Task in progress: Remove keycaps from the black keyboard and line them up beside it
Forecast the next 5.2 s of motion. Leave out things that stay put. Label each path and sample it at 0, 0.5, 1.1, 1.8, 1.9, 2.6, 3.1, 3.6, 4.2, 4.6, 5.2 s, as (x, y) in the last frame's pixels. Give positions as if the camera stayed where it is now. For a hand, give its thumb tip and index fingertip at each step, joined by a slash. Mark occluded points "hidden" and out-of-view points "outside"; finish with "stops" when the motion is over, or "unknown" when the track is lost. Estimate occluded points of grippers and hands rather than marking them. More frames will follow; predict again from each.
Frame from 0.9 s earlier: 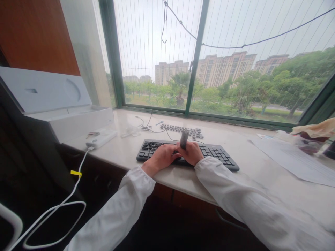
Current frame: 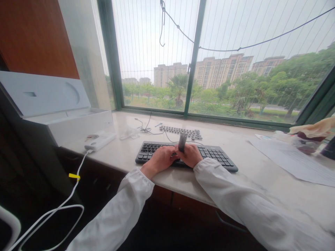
grey keycap puller tool: (182, 142) (182, 144) (182, 146) (184, 138) (184, 137) (184, 138) (183, 138) (185, 137) stops

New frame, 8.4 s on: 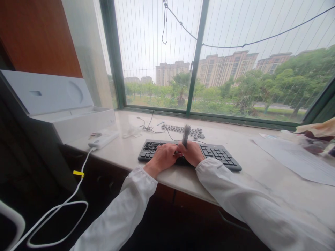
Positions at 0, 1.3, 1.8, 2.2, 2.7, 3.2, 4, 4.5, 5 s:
grey keycap puller tool: (186, 136) (184, 139) (184, 139) (186, 141) (189, 133) (195, 131) (210, 127) (209, 126) (206, 126)
small black keycap: hidden hidden hidden hidden (175, 145) (173, 147) (186, 132) stops
left hand: (181, 155)/(180, 153) (181, 156)/(179, 155) (182, 156)/(179, 154) (182, 156)/(179, 154) (178, 148)/(178, 143) (179, 147)/(177, 143) (188, 135)/(186, 134) stops
right hand: (181, 143)/(182, 152) (179, 145)/(179, 150) (179, 145)/(179, 151) (181, 143)/(181, 148) (182, 141)/(183, 147) (188, 135)/(186, 142) (208, 132)/(209, 136) stops

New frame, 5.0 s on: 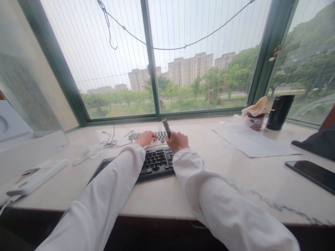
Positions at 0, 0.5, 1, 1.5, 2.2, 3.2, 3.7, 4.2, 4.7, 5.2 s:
grey keycap puller tool: (167, 128) (167, 128) (167, 129) (167, 129) (167, 128) (166, 128) (165, 128) (153, 138) (147, 144) (146, 144)
left hand: (156, 139)/(156, 138) (156, 140)/(156, 138) (155, 140)/(157, 138) (156, 140)/(157, 138) (155, 133)/(156, 134) (156, 134)/(157, 134) (149, 135)/(149, 135) (141, 170)/(140, 164) (143, 174)/(140, 167) (143, 174)/(138, 168)
right hand: (168, 135)/(171, 138) (168, 135)/(171, 138) (168, 135)/(170, 138) (168, 136)/(170, 138) (168, 135)/(170, 137) (167, 135)/(170, 137) (166, 135)/(168, 136) (146, 144)/(148, 154) (139, 153)/(145, 166) (139, 154)/(145, 167)

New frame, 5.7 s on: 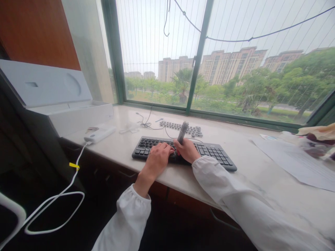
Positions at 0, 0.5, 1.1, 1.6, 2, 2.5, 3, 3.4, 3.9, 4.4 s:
grey keycap puller tool: (183, 133) (180, 132) (175, 136) (179, 135) (184, 131) (182, 132) (178, 135) (177, 136) (174, 139) (176, 139)
right hand: (175, 141)/(179, 152) (174, 141)/(176, 148) (170, 143)/(170, 144) (173, 140)/(173, 143) (178, 138)/(179, 145) (175, 140)/(178, 149) (173, 141)/(174, 148) (171, 141)/(172, 146) stops

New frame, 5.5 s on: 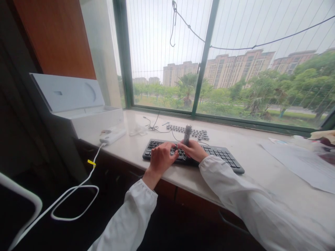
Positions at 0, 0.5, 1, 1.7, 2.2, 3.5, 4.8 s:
grey keycap puller tool: (187, 136) (187, 136) (209, 125) (219, 128) (216, 127) stops
small black keycap: (176, 149) (174, 145) (177, 142) (189, 132) (189, 133) (190, 133) hidden
left hand: (176, 151)/(175, 147) (177, 147)/(176, 142) (179, 143)/(178, 140) (190, 134)/(189, 133) (190, 134)/(189, 133) (191, 134)/(190, 133) (166, 147)/(166, 147)
right hand: (178, 145)/(180, 151) (178, 142)/(179, 150) (200, 127)/(196, 136) (212, 130)/(206, 134) (209, 130)/(204, 134) stops

